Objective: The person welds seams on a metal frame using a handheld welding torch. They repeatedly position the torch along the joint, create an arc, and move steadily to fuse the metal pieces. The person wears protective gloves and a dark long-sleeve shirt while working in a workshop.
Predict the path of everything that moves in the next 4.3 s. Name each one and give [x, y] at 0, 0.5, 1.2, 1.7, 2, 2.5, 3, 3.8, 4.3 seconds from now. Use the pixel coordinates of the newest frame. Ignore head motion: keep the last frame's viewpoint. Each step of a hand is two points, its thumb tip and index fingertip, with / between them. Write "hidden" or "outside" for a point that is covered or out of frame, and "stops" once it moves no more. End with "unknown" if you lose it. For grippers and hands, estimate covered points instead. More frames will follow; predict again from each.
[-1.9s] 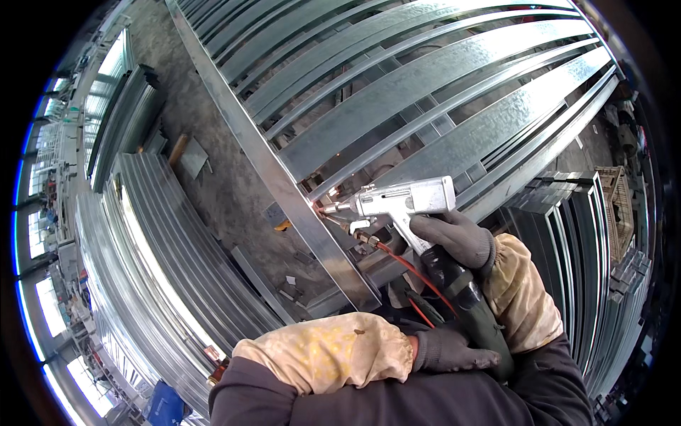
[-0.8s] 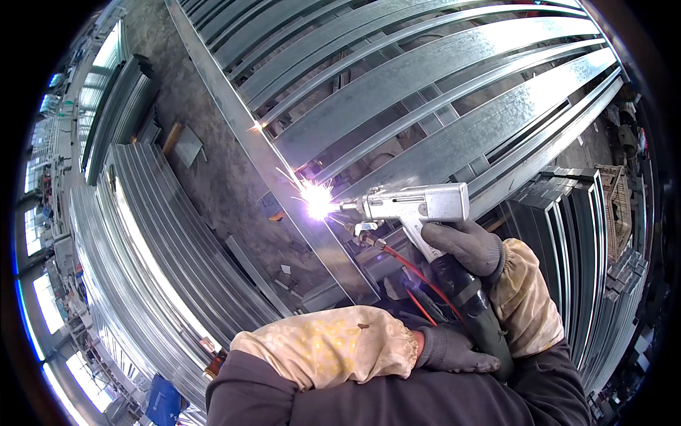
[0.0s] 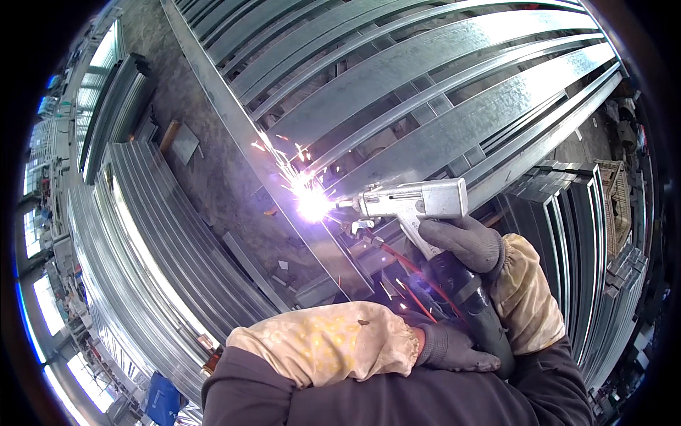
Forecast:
silver handheld welding torch with black-wrapped cable: [415, 209] [420, 214] [425, 222] [428, 227] [430, 231] [434, 236] [437, 244] [454, 265] [457, 270]
left hand: [494, 361]/[486, 362] [495, 366]/[488, 367] [494, 372]/[490, 370] [494, 376]/[489, 374] [493, 379]/[490, 375] [488, 384]/[483, 377] [486, 389]/[482, 379] [471, 412]/[477, 400] [465, 418]/[466, 404]
right hand: [424, 229]/[408, 227] [427, 236]/[410, 225] [433, 243]/[416, 234] [435, 246]/[422, 252] [436, 248]/[428, 264] [442, 254]/[433, 272] [445, 268]/[425, 258] [460, 295]/[438, 282] [462, 300]/[444, 294]

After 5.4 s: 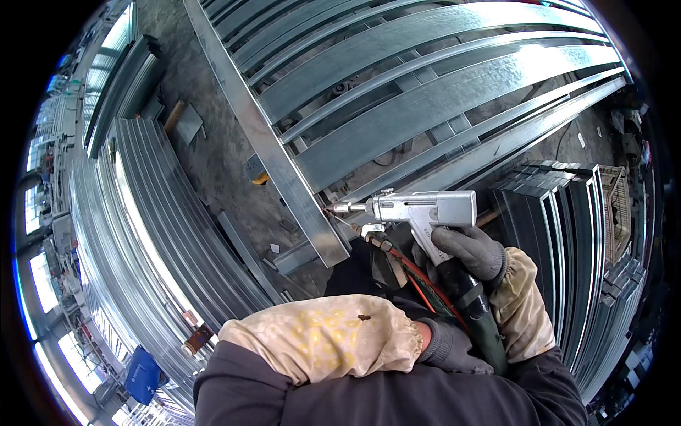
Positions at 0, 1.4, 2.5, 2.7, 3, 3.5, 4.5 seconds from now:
silver handheld welding torch with black-wrapped cable: [424, 216] [424, 216] [425, 220] [425, 220] [426, 221] [427, 226] [428, 235]
left hand: [480, 373]/[472, 363] [487, 373]/[473, 363] [487, 373]/[485, 363] [486, 374]/[484, 364] [484, 375]/[475, 366] [483, 377]/[478, 368] [472, 390]/[466, 376]
right hand: [436, 231]/[419, 242] [433, 237]/[417, 242] [435, 241]/[418, 238] [435, 240]/[421, 248] [436, 243]/[420, 240] [436, 247]/[421, 247] [431, 260]/[413, 248]

